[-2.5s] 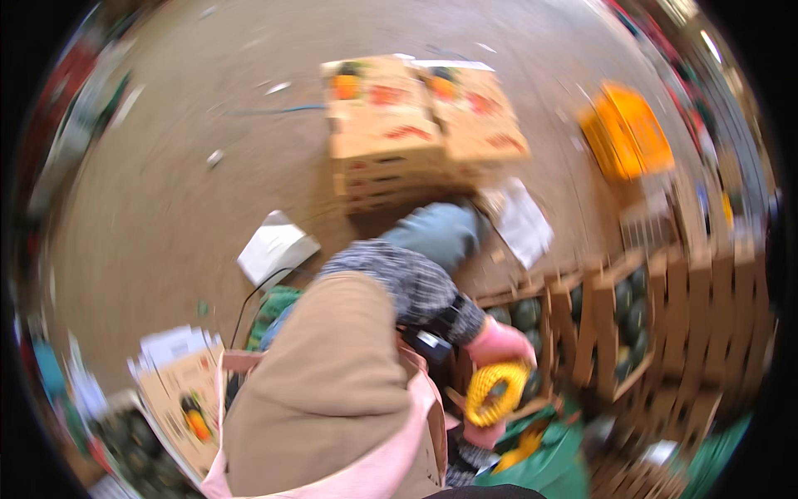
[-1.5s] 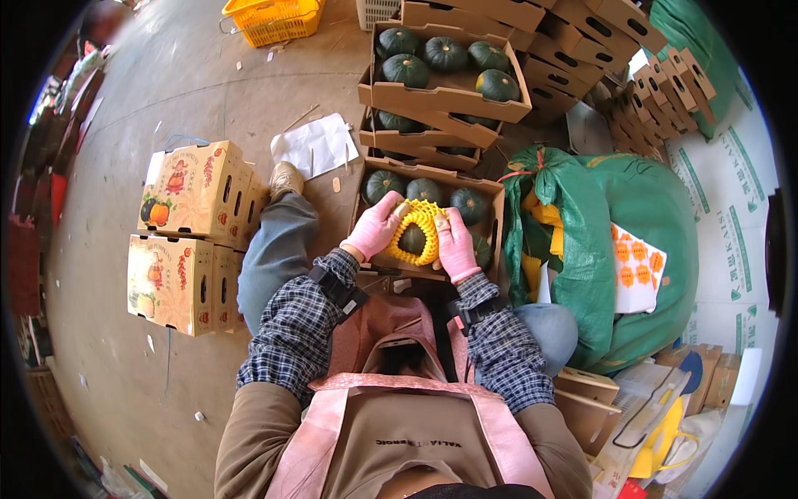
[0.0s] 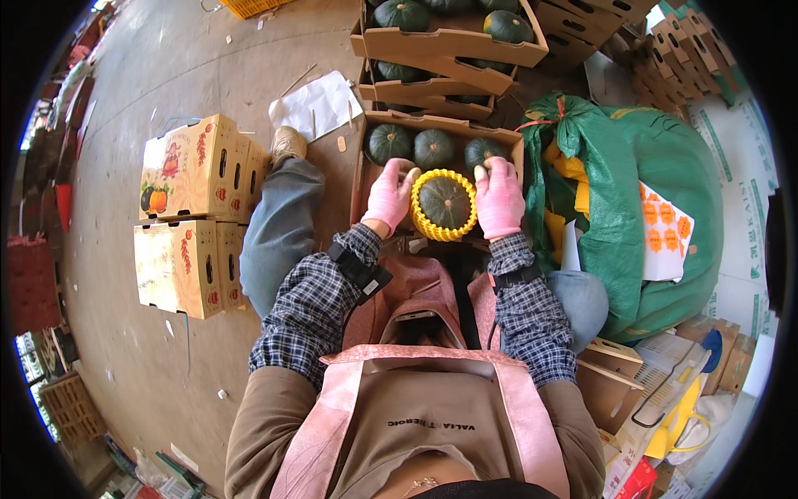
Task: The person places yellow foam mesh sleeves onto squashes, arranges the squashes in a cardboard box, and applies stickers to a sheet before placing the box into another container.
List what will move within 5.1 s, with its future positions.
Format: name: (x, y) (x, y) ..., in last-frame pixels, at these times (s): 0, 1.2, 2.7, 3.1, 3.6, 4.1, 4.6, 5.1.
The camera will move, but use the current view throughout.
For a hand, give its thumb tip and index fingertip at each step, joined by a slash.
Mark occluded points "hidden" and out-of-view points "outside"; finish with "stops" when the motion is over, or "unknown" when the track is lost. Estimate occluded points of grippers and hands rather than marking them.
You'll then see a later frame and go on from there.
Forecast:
dark green squash: (444, 203) (497, 180) hidden hidden hidden hidden hidden hidden
yellow foam mesh sleeve: (444, 206) (489, 181) hidden hidden hidden hidden hidden hidden
yellow foam mesh sleeve: hidden hidden (434, 202) (455, 196) (459, 212) (452, 223) (443, 190) (442, 180)
left hand: (416, 172)/(415, 168) (462, 210)/(461, 189) (461, 216)/(458, 208) (453, 202)/(443, 190) (443, 202)/(468, 191) (455, 216)/(443, 207) (429, 170)/(440, 178) (430, 150)/(425, 139)
right hand: (478, 169)/(487, 166) (477, 196)/(510, 155) (465, 239)/(462, 190) (459, 205)/(470, 200) (496, 207)/(487, 182) (471, 192)/(465, 186) (493, 163)/(473, 150) (454, 161)/(463, 149)

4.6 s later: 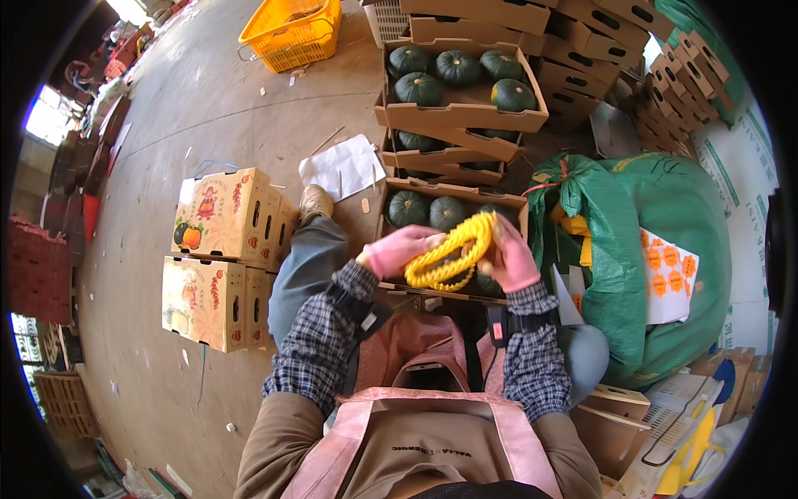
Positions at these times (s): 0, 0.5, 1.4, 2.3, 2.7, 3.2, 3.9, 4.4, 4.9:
dark green squash: (446, 213) (447, 224) (449, 246) (451, 203) (450, 215) stops
dark green squash: (407, 210) (407, 210) (407, 210) (412, 208) (410, 210) (436, 249) (443, 239) stops
yellow foam mesh sleeve: (450, 252) (461, 243) (446, 251) (440, 198) (445, 213) stops
yellow foam mesh sleeve: hidden hidden hidden hidden hidden hidden (484, 254) (482, 241) (481, 285)
left hand: (440, 234)/(451, 241) (443, 215)/(439, 204) (439, 248)/(439, 222) (422, 224)/(419, 195) (420, 229)/(418, 193) (446, 272)/(464, 241) (493, 272)/(486, 259) (471, 259)/(479, 238) (474, 290)/(470, 274)
right hand: (497, 227)/(480, 215) (465, 225)/(473, 213) (470, 249)/(466, 231) (437, 218)/(466, 182) (435, 239)/(454, 199) (581, 258)/(582, 254) (500, 264)/(509, 257) (499, 257)/(498, 242) (483, 278)/(480, 248)

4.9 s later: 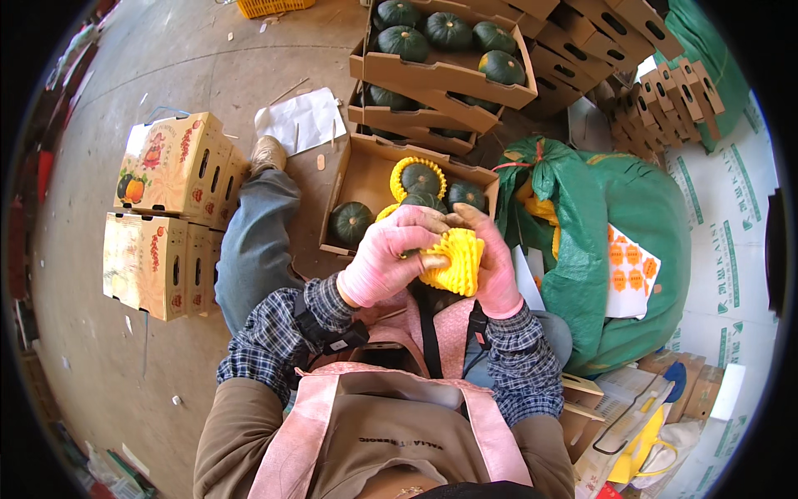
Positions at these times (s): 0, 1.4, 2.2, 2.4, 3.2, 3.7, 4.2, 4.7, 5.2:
dark green squash: (423, 203) (423, 203) (407, 223) (408, 223) (370, 173) stops
dark green squash: (352, 222) (352, 222) (352, 222) (352, 222) (352, 222) (363, 220) (416, 222) stops
yellow foam mesh sleeve: (454, 261) (409, 225) (405, 228) (408, 226) (366, 172) stops
yellow foam mesh sleeve: hidden hidden hidden hidden hidden hidden (508, 214) (433, 213) (438, 225)
left hand: (445, 265)/(442, 247) (393, 190)/(392, 194) (407, 248)/(405, 195) (409, 253)/(399, 189) (351, 208)/(343, 184) (368, 241)/(367, 192) (419, 238)/(412, 225) (437, 258)/(431, 235) (421, 209)/(439, 199)
right hand: (454, 252)/(454, 220) (441, 206)/(440, 210) (433, 231)/(429, 201) (433, 222)/(433, 198) (355, 193)/(376, 149) (546, 241)/(559, 233) (512, 213)/(520, 214) (443, 251)/(460, 223) (472, 237)/(465, 217)

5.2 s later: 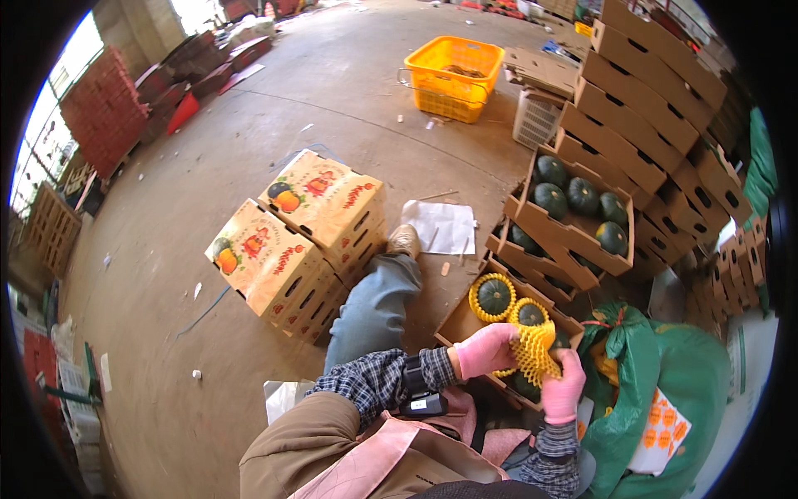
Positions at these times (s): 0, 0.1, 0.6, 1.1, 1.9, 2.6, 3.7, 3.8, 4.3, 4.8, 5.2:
dark green squash: (522, 338) (522, 338) (522, 338) (522, 338) (522, 338) (513, 348) (475, 318) (465, 318) stops
striped green squash: (526, 387) (526, 387) (526, 387) (526, 387) (526, 387) (526, 387) (526, 387) (526, 387) (526, 387) (539, 374) (526, 347)
yellow foam mesh sleeve: (534, 351) (537, 360) (530, 372) (508, 377) (503, 342) (504, 352) (468, 323) (461, 318) (468, 323) stops
left hand: (530, 334)/(544, 331) (528, 343)/(540, 348) (530, 369)/(529, 358) (499, 331)/(517, 350) (496, 311)/(496, 315) (491, 335)/(505, 325) (443, 330)/(438, 323) (441, 330)/(437, 324) (503, 358)/(525, 327) (532, 399)/(544, 362) (511, 362)/(541, 330)
right hand: (552, 369)/(553, 352) (551, 380)/(553, 372) (536, 363)/(541, 352) (527, 391)/(513, 377) (527, 337)/(531, 337) (518, 359)/(524, 341) (461, 329)/(475, 302) (452, 332)/(472, 304) (606, 339)/(596, 332) (602, 363)/(607, 355) (640, 368)/(645, 370)

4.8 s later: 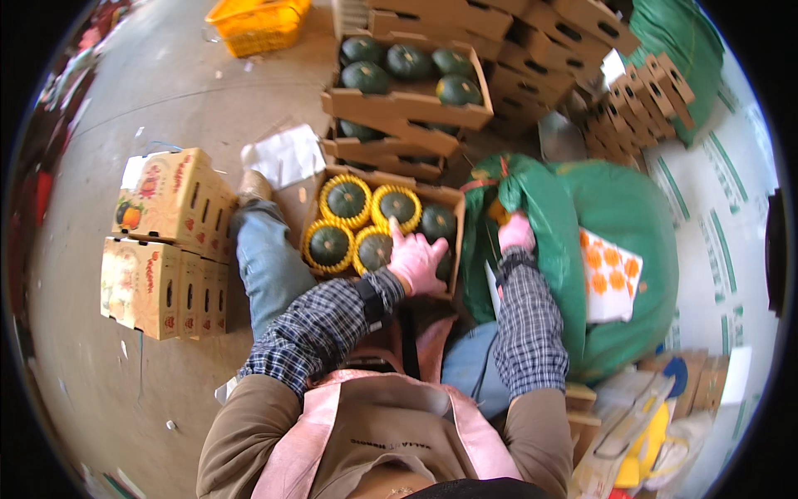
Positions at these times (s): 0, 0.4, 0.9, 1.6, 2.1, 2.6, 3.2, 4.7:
striped green squash: (436, 262) (396, 243) (354, 239) (354, 239) (354, 239) (354, 239) (354, 239) (417, 240)
yellow foam mesh sleeve: hidden hidden (495, 256) (351, 230) (364, 282) (351, 299) (338, 230) (409, 232)
left hand: (442, 290)/(438, 248) (392, 263)/(408, 218) (435, 290)/(430, 294) (418, 275)/(405, 265) (385, 289)/(413, 278) (389, 317)/(395, 306) (345, 231)/(340, 225) (369, 231)/(396, 229)
right hand: (510, 225)/(513, 216) (557, 219)/(563, 219) (508, 250)/(513, 237) (428, 256)/(440, 232) (448, 295)/(435, 280) (416, 293)/(416, 290) (391, 218)/(395, 209) (401, 264)/(440, 212)

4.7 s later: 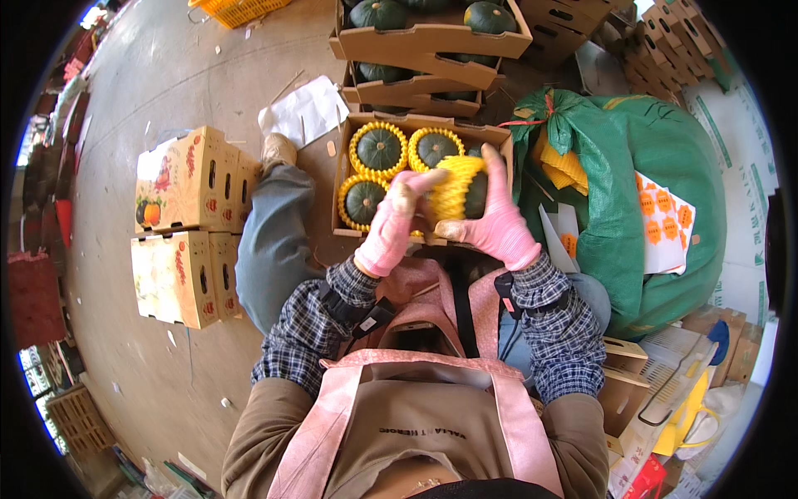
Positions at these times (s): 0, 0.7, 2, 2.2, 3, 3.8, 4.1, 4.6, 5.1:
striped green squash: (461, 192) (479, 209) (477, 214) (477, 214) (477, 214) (477, 214) (477, 214) (477, 214) hidden
dark green squash: (482, 167) (482, 167) (478, 159) (400, 187) (398, 180) stops
yellow foam mesh sleeve: (454, 191) (472, 217) (471, 227) stops
yellow foam mesh sleeve: hidden hidden (549, 156) (536, 164) (474, 145) (467, 209) (482, 208) (452, 265) (418, 177)
left hand: (404, 185)/(435, 178) (440, 228)/(426, 181) (492, 183)/(476, 130) (434, 196)/(421, 162) (463, 186)/(456, 165) (463, 211)/(451, 194) (471, 221)/(468, 189) (411, 271)/(429, 259) (373, 178)/(373, 166)
right hand: (445, 217)/(481, 153) (469, 233)/(477, 184) (560, 161)/(560, 156) (544, 153)/(537, 147) (495, 173)/(500, 135) (480, 194)/(466, 168) (480, 188)/(482, 187) (476, 260)/(463, 239) (427, 152)/(428, 142)

